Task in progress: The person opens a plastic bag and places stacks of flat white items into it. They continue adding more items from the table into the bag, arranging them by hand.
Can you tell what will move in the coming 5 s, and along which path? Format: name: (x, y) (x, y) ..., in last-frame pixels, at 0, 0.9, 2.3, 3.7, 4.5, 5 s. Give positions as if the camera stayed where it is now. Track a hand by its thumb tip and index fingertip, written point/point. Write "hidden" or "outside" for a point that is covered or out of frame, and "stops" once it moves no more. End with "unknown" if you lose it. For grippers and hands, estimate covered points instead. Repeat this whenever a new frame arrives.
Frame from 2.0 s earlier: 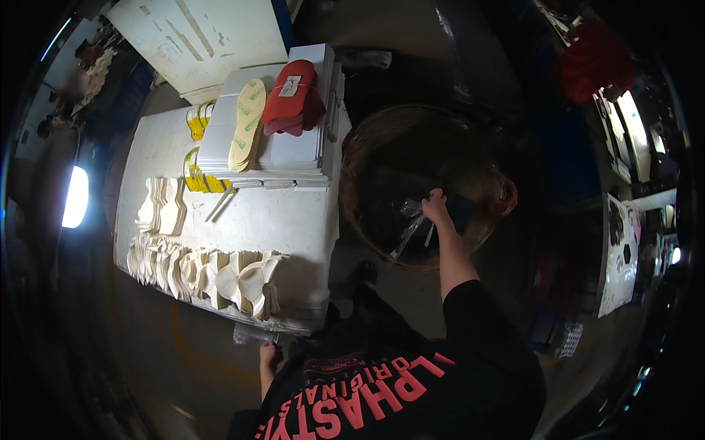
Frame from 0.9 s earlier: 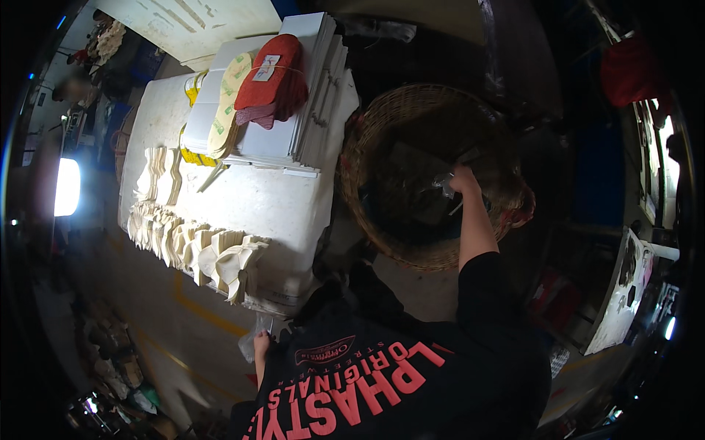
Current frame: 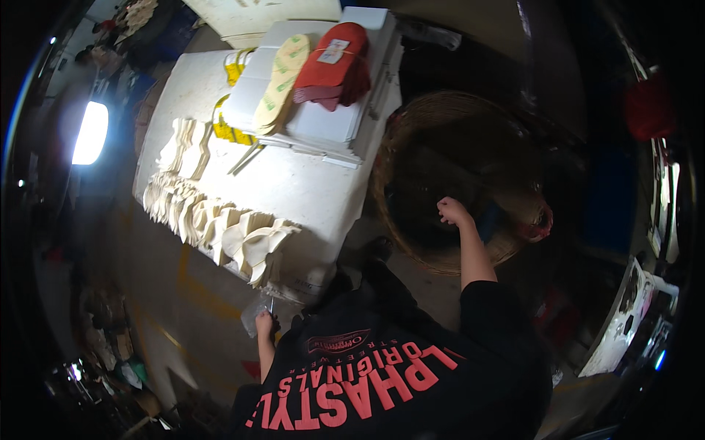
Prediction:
clear plastic bag: (254, 316) (185, 304) (154, 294) (185, 289) (227, 341) (215, 340)
blue and silver pen: (272, 307) (162, 303) (104, 312) (123, 251) (142, 333) (271, 299)
long clear tape strip: hidden hidden hidden (292, 316) (335, 337) (319, 346)
left hand: (265, 307)/(270, 312) (162, 309)/(168, 313) (110, 303)/(117, 314) (128, 248)/(127, 261) (160, 326)/(157, 322) (274, 312)/(272, 294)
right hand: (437, 203)/(438, 207) (255, 249)/(259, 254) (210, 257)/(211, 250) (283, 288)/(280, 288) (335, 285)/(331, 289) (311, 292)/(308, 296)

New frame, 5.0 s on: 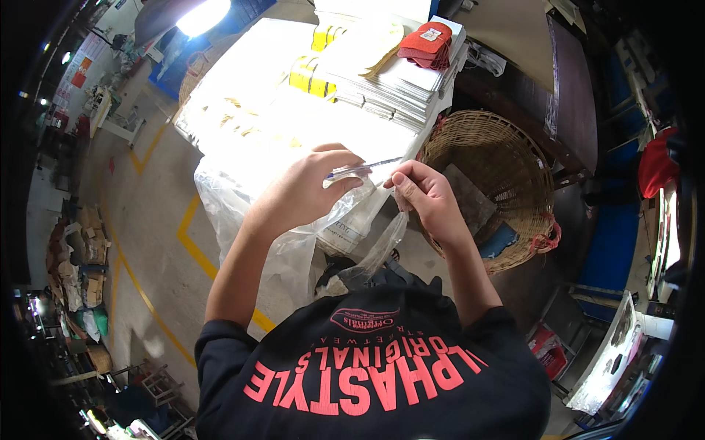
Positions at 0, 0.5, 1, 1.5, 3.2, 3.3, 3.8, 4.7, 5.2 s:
clear plastic bag: (264, 214) (257, 215) (285, 233) (289, 232) (308, 233) (308, 233) (278, 212) (278, 222) (301, 221)
blue and silver pen: (361, 167) (337, 225) (312, 229) (262, 225) (153, 182) (171, 187) (370, 217) (354, 220) (277, 200)
long clear tape strip: (380, 246) (392, 254) (396, 247) (393, 245) (432, 234) (432, 234) (410, 212) (391, 207) (423, 187)
left hand: (358, 182)/(364, 162) (310, 210)/(321, 213) (284, 214)/(297, 219) (246, 212)/(256, 214) (171, 209)/(172, 205) (187, 214)/(187, 210) (348, 242)/(346, 230) (344, 237)/(343, 213) (277, 214)/(273, 204)
right hand: (395, 176)/(387, 185) (400, 182)/(394, 194) (408, 175)/(402, 184) (405, 180)/(402, 189) (447, 177)/(441, 182) (445, 177)/(438, 181) (428, 176)/(424, 185) (375, 212)/(371, 200) (420, 167)/(414, 165)

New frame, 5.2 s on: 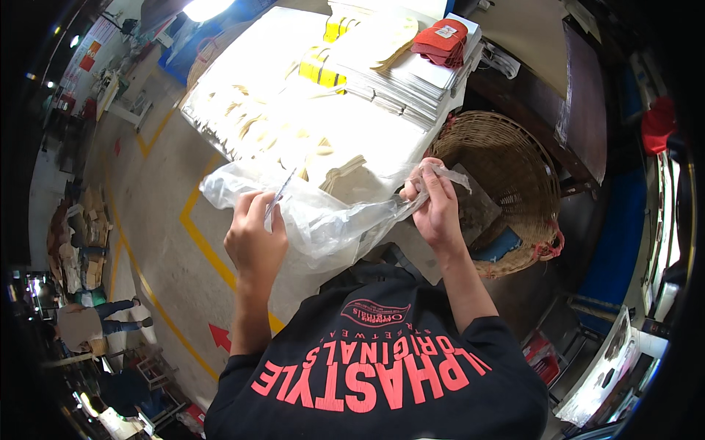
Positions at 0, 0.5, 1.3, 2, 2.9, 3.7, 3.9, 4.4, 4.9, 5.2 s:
clear plastic bag: (303, 214) (276, 221) (268, 220) (263, 220) (264, 216) (276, 226) (277, 223) (279, 221) (277, 225) (276, 230)
blue and silver pen: (280, 192) (348, 217) (352, 229) (317, 216) (349, 238) (331, 192) (338, 186) (356, 208) (365, 217) (365, 224)
long clear tape strip: (430, 187) (418, 202) (385, 196) (390, 198) (389, 195) (414, 198) (415, 199) (411, 184) (405, 185) (401, 185)
left hand: (279, 206)/(275, 196) (341, 223)/(342, 216) (336, 234)/(345, 226) (332, 225)/(322, 224) (337, 242)/(348, 233) (342, 202)/(347, 189) (354, 206)/(352, 203) (363, 214)/(360, 208) (359, 219)/(359, 213) (355, 224)/(361, 216)
right hand: (428, 166)/(422, 164) (420, 179)/(419, 175) (371, 192)/(381, 189) (375, 223)/(380, 202) (383, 209)/(376, 190) (382, 208)/(404, 190) (389, 211)/(406, 189) (392, 198)/(391, 189) (381, 198)/(386, 189) (372, 201)/(378, 187)

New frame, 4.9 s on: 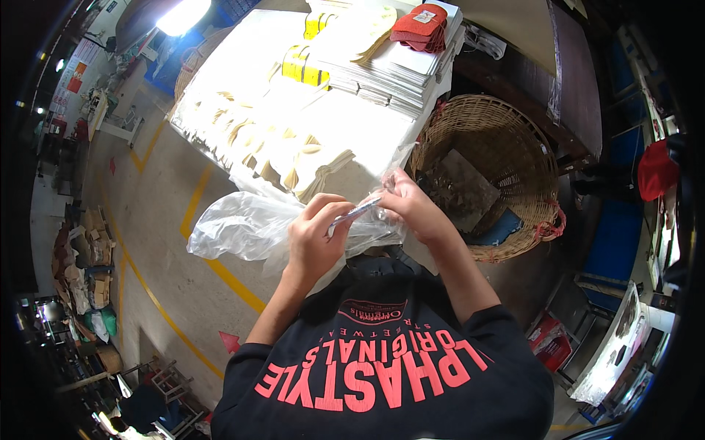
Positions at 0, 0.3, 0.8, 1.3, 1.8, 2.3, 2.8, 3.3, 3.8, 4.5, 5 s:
clear plastic bag: (268, 228) (267, 233) (266, 234) (267, 236) (269, 229) (269, 226) (270, 230) (277, 228) (282, 219) (297, 225) (296, 224)
blue and silver pen: (355, 212) (355, 219) (357, 222) (356, 220) (325, 220) (368, 199) (360, 206) (357, 204) (349, 193) (360, 203) (361, 201)
long clear tape strip: (394, 176) (390, 176) (391, 179) (396, 178) (403, 192) (400, 190) (400, 199) (411, 214) (449, 224) (460, 218) (456, 216)
left hand: (350, 215)/(349, 208) (345, 220)/(351, 212) (343, 224)/(350, 216) (340, 221)/(346, 214) (338, 216)/(336, 212) (359, 207)/(359, 195) (352, 211)/(348, 208) (349, 211)/(345, 212) (351, 202)/(344, 200) (360, 208)/(353, 206) (358, 210)/(353, 207)
right hand: (370, 191)/(375, 182) (361, 195)/(368, 181) (364, 203)/(375, 186) (366, 196)/(385, 184) (395, 168)/(409, 161) (390, 178)/(408, 173) (401, 172)/(421, 171) (431, 164)/(445, 167) (478, 168)/(476, 173) (479, 178)/(480, 179) (470, 187)/(469, 191)

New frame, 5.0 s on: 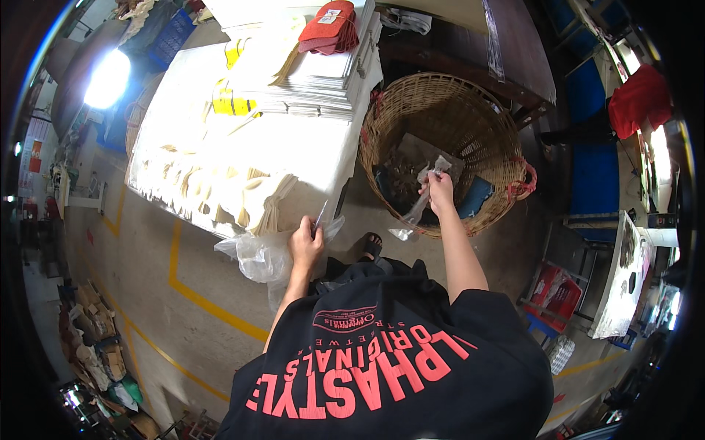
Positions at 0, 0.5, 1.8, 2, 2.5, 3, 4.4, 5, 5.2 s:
clear plastic bag: (264, 256) (265, 257) (264, 262) (264, 264) (260, 268) (259, 268) (154, 325) (145, 311) (166, 298)
blue and silver pen: (319, 217) (319, 218) (319, 230) (318, 232) (316, 235) (316, 234) (101, 327) (77, 329) (78, 300)
long clear tape strip: (420, 202) (398, 195) (415, 196) (420, 194) (450, 181) (459, 162) hidden hidden hidden
left hand: (319, 226)/(314, 224) (320, 225)/(314, 224) (319, 234)/(316, 232) (318, 237)/(314, 234) (317, 240)/(314, 237) (316, 239)/(313, 236) (117, 339)/(117, 328) (84, 338)/(90, 341) (84, 306)/(90, 307)
right hand: (427, 170)/(427, 174) (426, 184)/(432, 171) (446, 179)/(444, 187) (454, 180)/(458, 182) (469, 162)/(482, 150) (466, 163)/(470, 161) (257, 316)/(244, 269) (233, 263)/(231, 262) (266, 231)/(264, 229)

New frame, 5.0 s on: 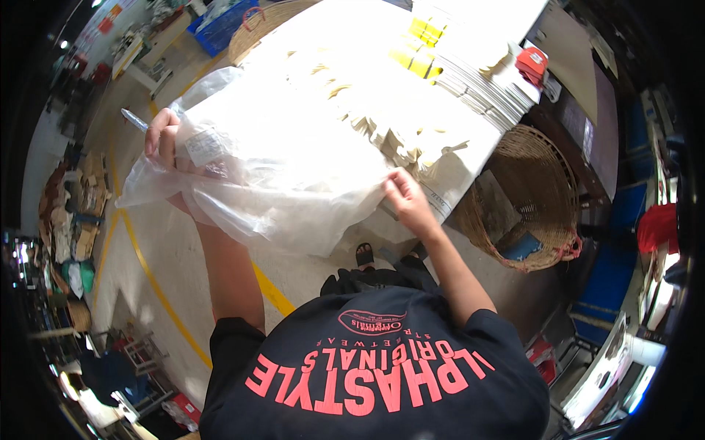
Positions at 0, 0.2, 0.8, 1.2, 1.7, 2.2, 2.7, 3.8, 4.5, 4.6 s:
clear plastic bag: (270, 170) (342, 167) (524, 236) (521, 267) (533, 276) (527, 269) (517, 268) (505, 257) (499, 266) (496, 264)
blue and silver pen: (140, 123) (186, 84) (448, 85) (524, 225) (525, 239) (531, 202) (498, 211) (475, 180) (483, 197) (483, 197)
left hand: (140, 144)/(148, 155) (189, 99)/(197, 108) (457, 102)/(461, 102) (517, 245)/(519, 244) (528, 255)/(525, 249) (540, 220)/(532, 206) (495, 226)/(488, 220) (478, 188)/(480, 195) (484, 215)/(481, 223) (484, 211)/(483, 221)
right hand: (384, 184)/(381, 183) (459, 169)/(454, 167) (598, 261)/(596, 256) (571, 268)/(573, 263) (566, 260)/(565, 256) (552, 266)/(553, 262) (562, 266)/(561, 264) (546, 281)/(555, 267) (539, 276)/(544, 266) (534, 277)/(539, 267)

